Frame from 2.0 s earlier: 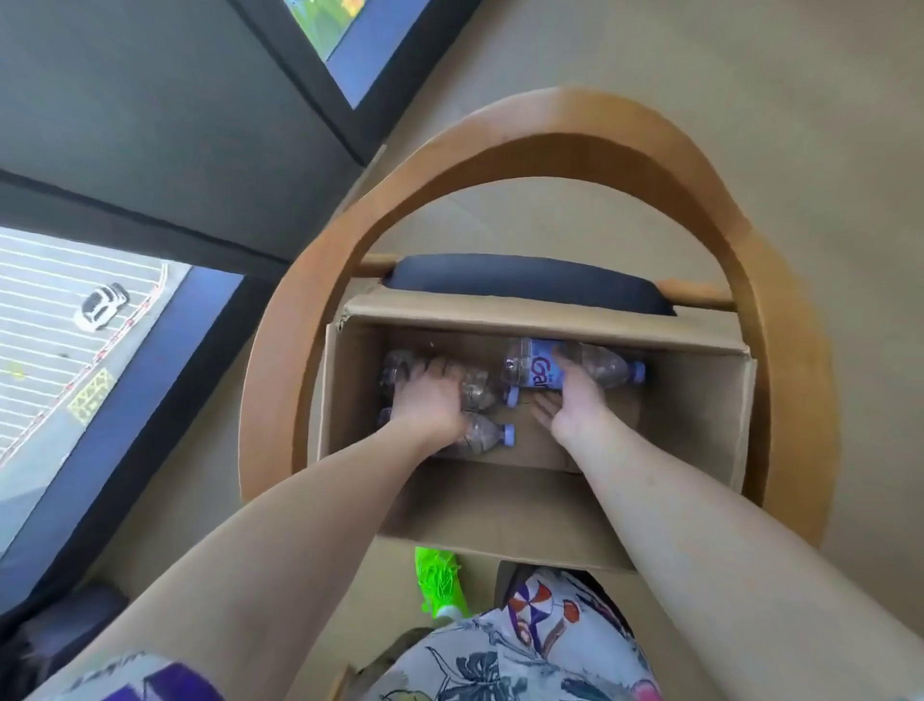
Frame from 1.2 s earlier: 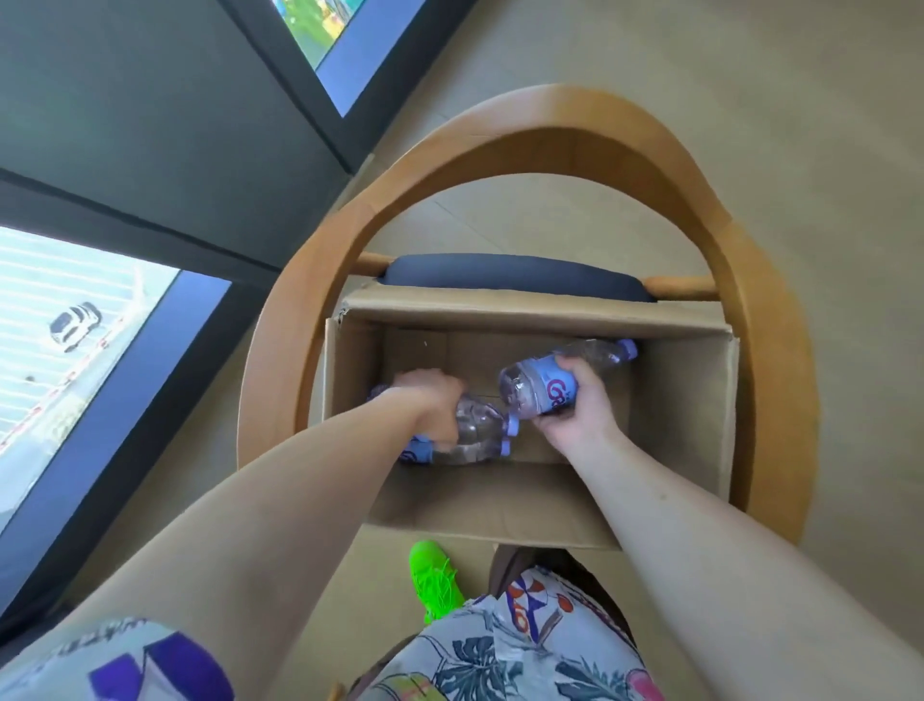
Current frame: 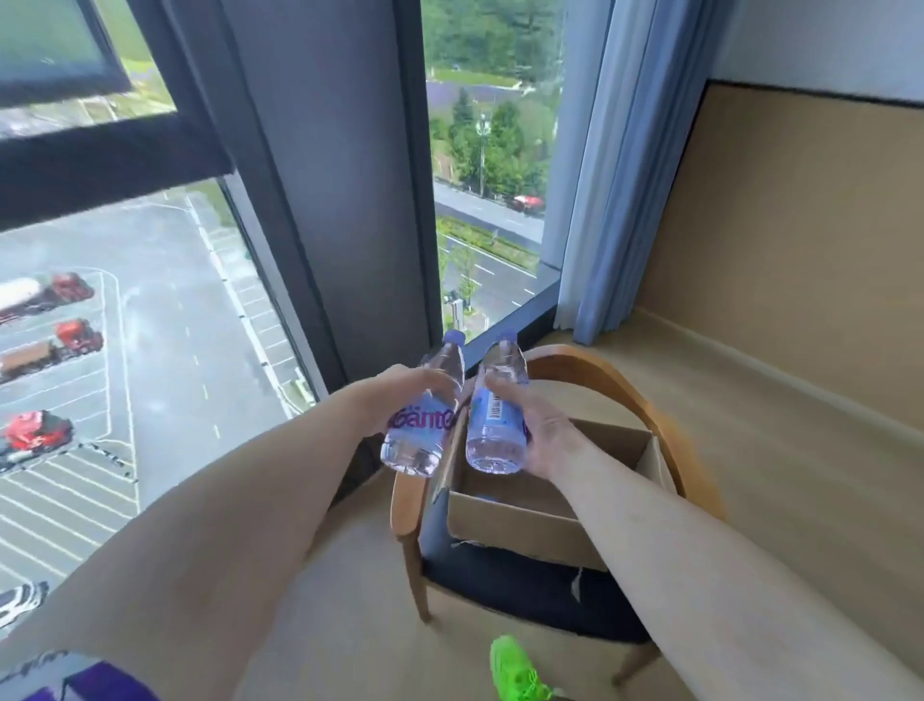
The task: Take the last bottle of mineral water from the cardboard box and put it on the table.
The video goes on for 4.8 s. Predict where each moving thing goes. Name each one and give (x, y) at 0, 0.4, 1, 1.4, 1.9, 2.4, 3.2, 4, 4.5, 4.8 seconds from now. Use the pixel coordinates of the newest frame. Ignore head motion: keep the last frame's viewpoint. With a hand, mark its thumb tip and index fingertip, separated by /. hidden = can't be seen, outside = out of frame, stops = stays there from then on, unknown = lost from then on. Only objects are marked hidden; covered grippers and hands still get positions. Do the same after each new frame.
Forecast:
clear water bottle with blue label: (498, 409) (397, 359) (74, 590) hidden hidden hidden hidden hidden hidden hidden
clear water bottle with blue label: (426, 409) (303, 359) outside hidden hidden hidden hidden hidden hidden hidden
left hand: (456, 399)/(440, 402) (315, 328)/(310, 340) outside unknown
right hand: (477, 384)/(476, 393) (372, 353)/(371, 356) outside/(11, 620) unknown

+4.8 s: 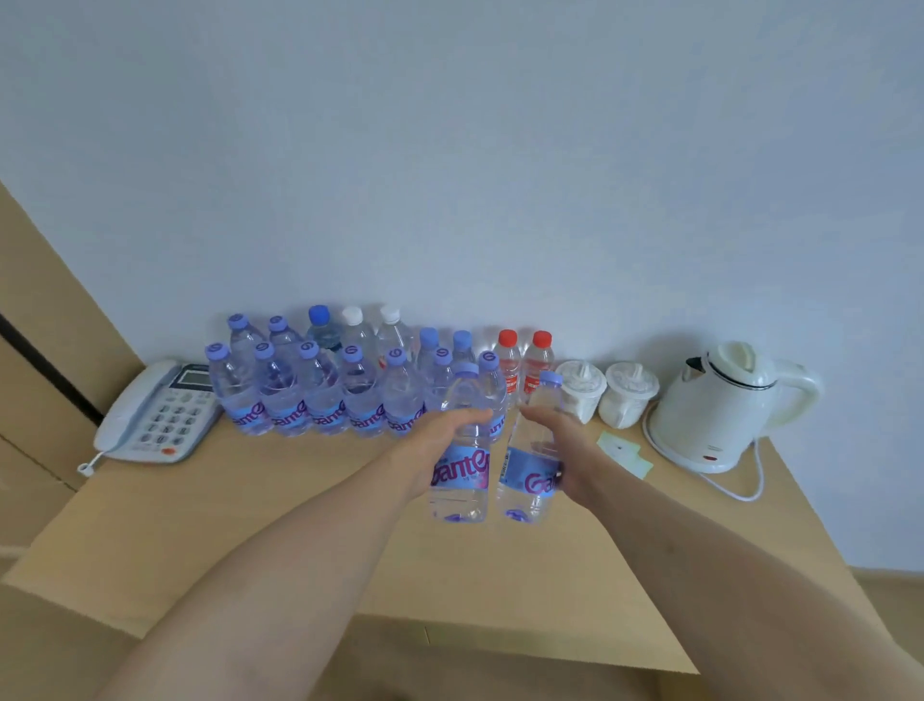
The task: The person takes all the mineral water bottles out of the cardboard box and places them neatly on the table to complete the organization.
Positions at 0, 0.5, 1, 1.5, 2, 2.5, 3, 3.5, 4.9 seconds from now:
clear water bottle with blue label: (533, 454) (538, 420) (526, 398) (526, 396) (527, 396) (527, 396) (527, 396) (527, 396) hidden
clear water bottle with blue label: (462, 449) (464, 442) (450, 445) (438, 438) (341, 442) (210, 437) (201, 419) (207, 417) hidden
left hand: (496, 418)/(492, 427) (500, 425)/(497, 425) (483, 431)/(472, 420) (469, 419)/(445, 398) (367, 432)/(339, 404) (230, 441)/(224, 411) (214, 427)/(212, 400) (228, 428)/(203, 391) unknown
right hand: (518, 409)/(530, 411) (522, 393)/(549, 393) (506, 370)/(538, 373) (522, 402)/(538, 403) (388, 435)/(397, 413) (283, 443)/(290, 414) (260, 463)/(281, 437) (270, 474)/(294, 447) unknown

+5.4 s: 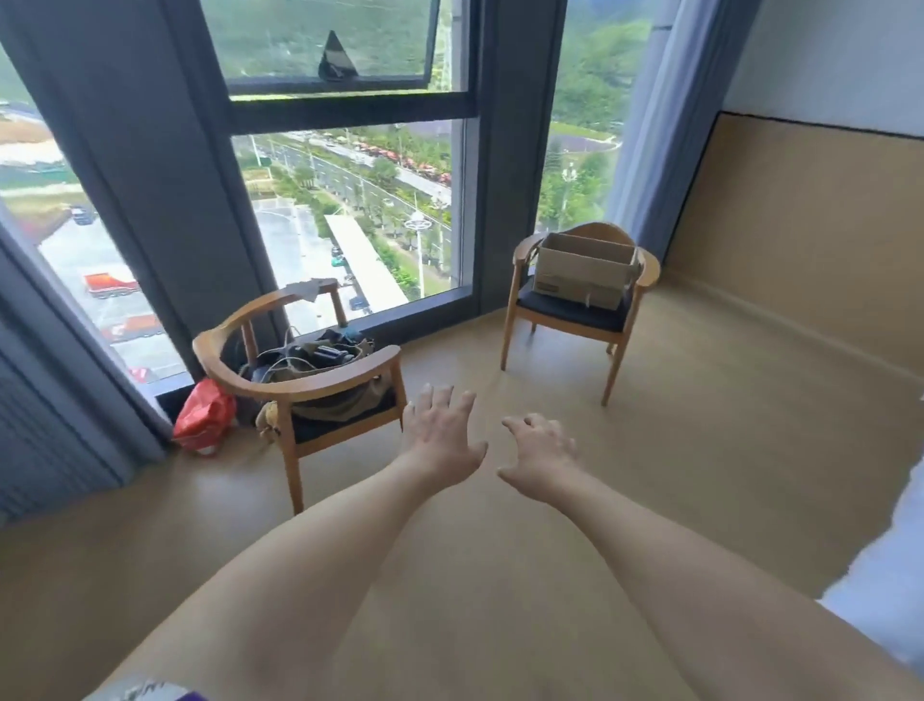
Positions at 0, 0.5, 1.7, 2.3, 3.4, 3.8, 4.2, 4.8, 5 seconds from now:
clear water bottle with blue label: hidden hidden hidden (567, 245) (554, 290) (564, 255) (550, 212) (482, 206) (473, 221)
left hand: (486, 440)/(468, 392) (574, 343)/(568, 313) (577, 213)/(573, 204) (568, 236)/(562, 233) (554, 281)/(557, 285) (565, 253)/(562, 252) (557, 214)/(548, 213) (485, 202)/(481, 205) (477, 201)/(469, 218)
right hand: (496, 466)/(505, 418) (578, 361)/(591, 338) (586, 226)/(594, 219) (581, 243)/(586, 244) (584, 284)/(583, 291) (581, 261)/(585, 265) (556, 224)/(555, 225) (487, 219)/(476, 217) (476, 237)/(466, 235)

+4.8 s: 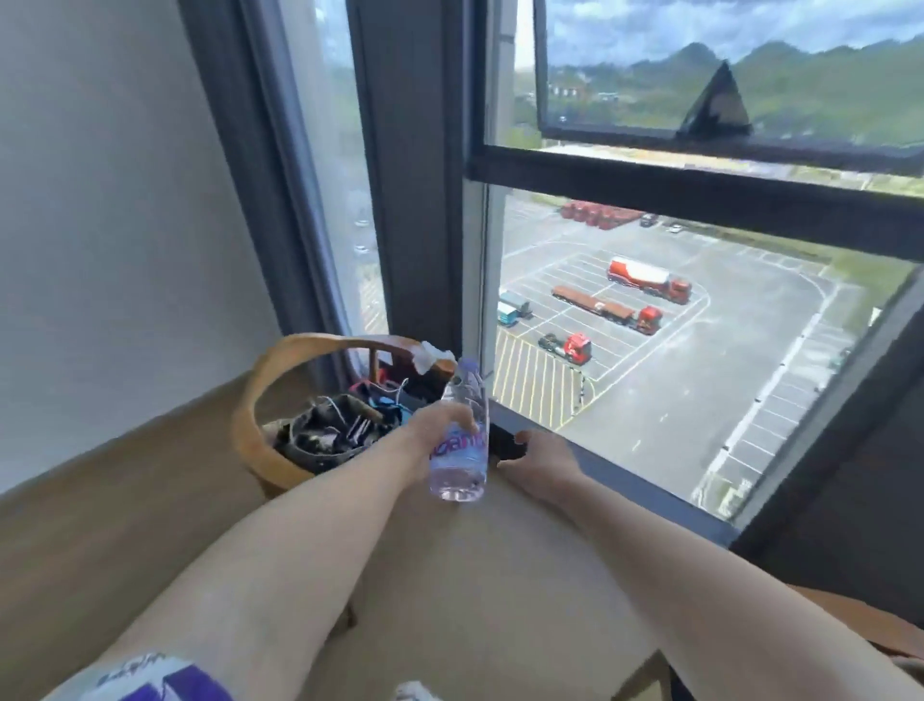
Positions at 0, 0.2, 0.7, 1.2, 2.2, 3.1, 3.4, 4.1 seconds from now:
clear water bottle with blue label: (461, 435) (318, 440) outside outside outside outside outside outside
left hand: (474, 434)/(476, 433) (348, 414)/(345, 431) outside outside outside outside outside outside
right hand: (498, 466)/(511, 445) (367, 471)/(380, 452) (35, 501)/(49, 470) outside outside outside unknown

